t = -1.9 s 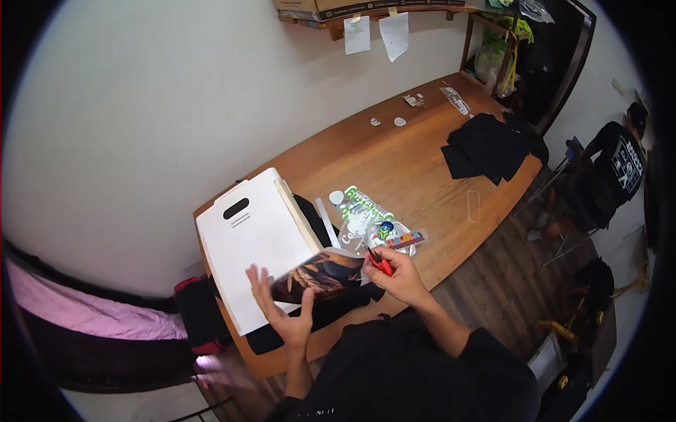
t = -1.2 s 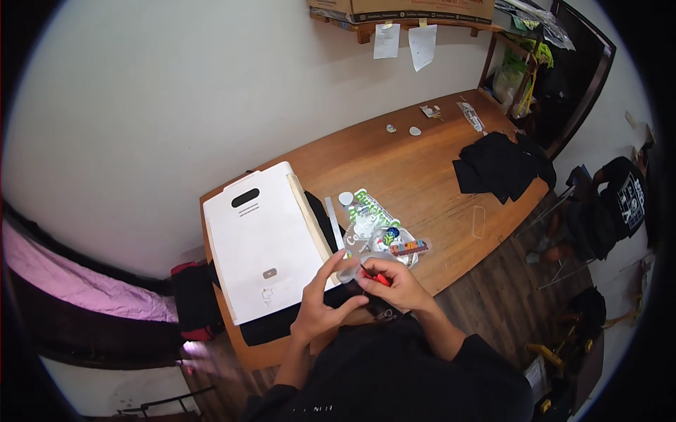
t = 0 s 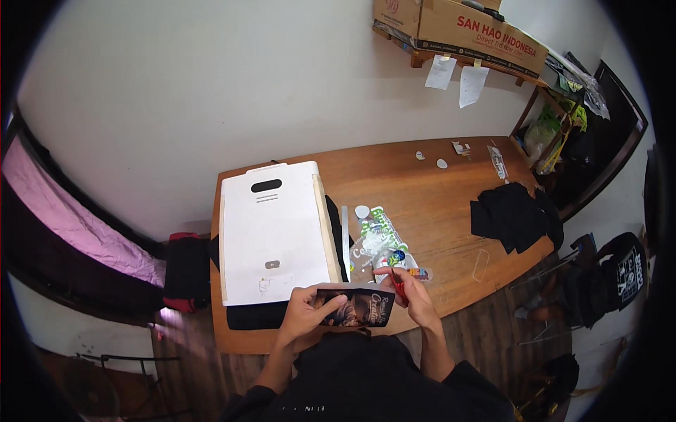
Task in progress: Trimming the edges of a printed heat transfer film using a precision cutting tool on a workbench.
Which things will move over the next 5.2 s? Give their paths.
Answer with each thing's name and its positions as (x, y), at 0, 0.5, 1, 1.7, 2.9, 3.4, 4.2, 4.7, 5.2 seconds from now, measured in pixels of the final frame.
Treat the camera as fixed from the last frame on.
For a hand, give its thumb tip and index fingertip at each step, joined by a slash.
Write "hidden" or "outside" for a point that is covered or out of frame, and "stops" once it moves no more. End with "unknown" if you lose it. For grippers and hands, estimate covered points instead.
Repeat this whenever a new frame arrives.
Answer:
dark printed transfer film: (355, 306) (354, 312) (356, 318) (353, 316) (355, 324) (354, 329) (352, 326) (346, 320) (346, 321)
red thread snips: (399, 287) (399, 295) (398, 302) (394, 303) (394, 308) (392, 311) (390, 310) (385, 305) (386, 306)
right hand: (397, 280)/(380, 277) (384, 301)/(383, 285) (382, 306)/(384, 291) (378, 308)/(381, 292) (378, 314)/(382, 298) (377, 314)/(378, 302) (376, 315)/(376, 302) (369, 310)/(371, 297) (371, 312)/(372, 298)

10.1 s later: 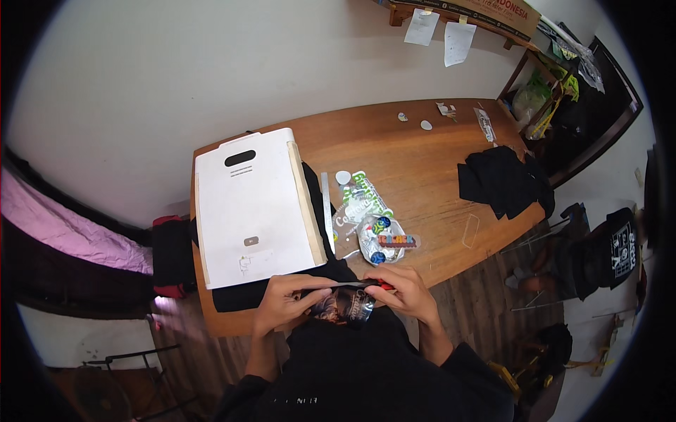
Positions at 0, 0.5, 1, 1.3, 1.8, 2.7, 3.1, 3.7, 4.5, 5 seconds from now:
dark printed transfer film: (342, 305) (342, 307) (343, 308) (340, 302) (355, 312) (351, 310) (348, 311) (350, 313) (347, 312) (339, 312)
red thread snips: (379, 284) (377, 285) (376, 286) (373, 280) (388, 290) (384, 288) (380, 288) (381, 290) (376, 290) (365, 289)
left hand: (322, 290)/(327, 279) (322, 292)/(328, 281) (327, 293)/(332, 282) (322, 287)/(328, 276) (334, 296)/(340, 285) (331, 296)/(338, 283) (330, 295)/(336, 284) (333, 297)/(338, 285) (330, 297)/(337, 285) (322, 296)/(329, 283)
right hand: (364, 288)/(365, 277) (362, 290)/(363, 278) (360, 293)/(362, 278) (358, 290)/(361, 273) (371, 297)/(372, 281) (367, 296)/(369, 280) (364, 295)/(365, 279) (364, 298)/(367, 281) (360, 298)/(363, 282) (349, 296)/(352, 282)

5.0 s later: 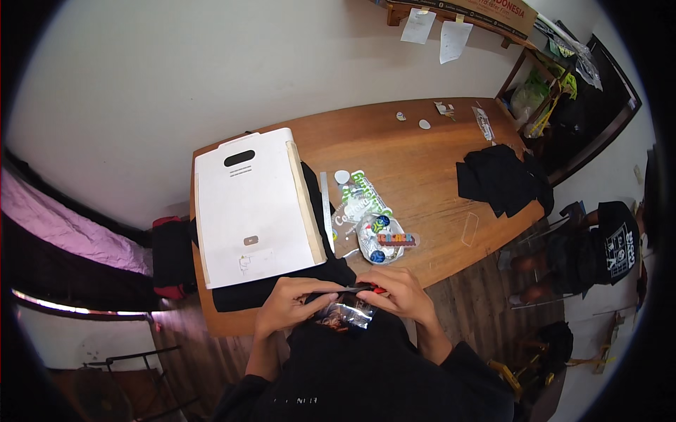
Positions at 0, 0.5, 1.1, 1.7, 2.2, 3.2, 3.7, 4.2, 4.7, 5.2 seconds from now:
left hand: (328, 294)/(336, 282) (334, 294)/(341, 280) (335, 292)/(342, 278) (341, 297)/(347, 283) (339, 295)/(345, 282) (335, 292)/(340, 279) (336, 293)/(343, 280) (339, 290)/(342, 278) stops

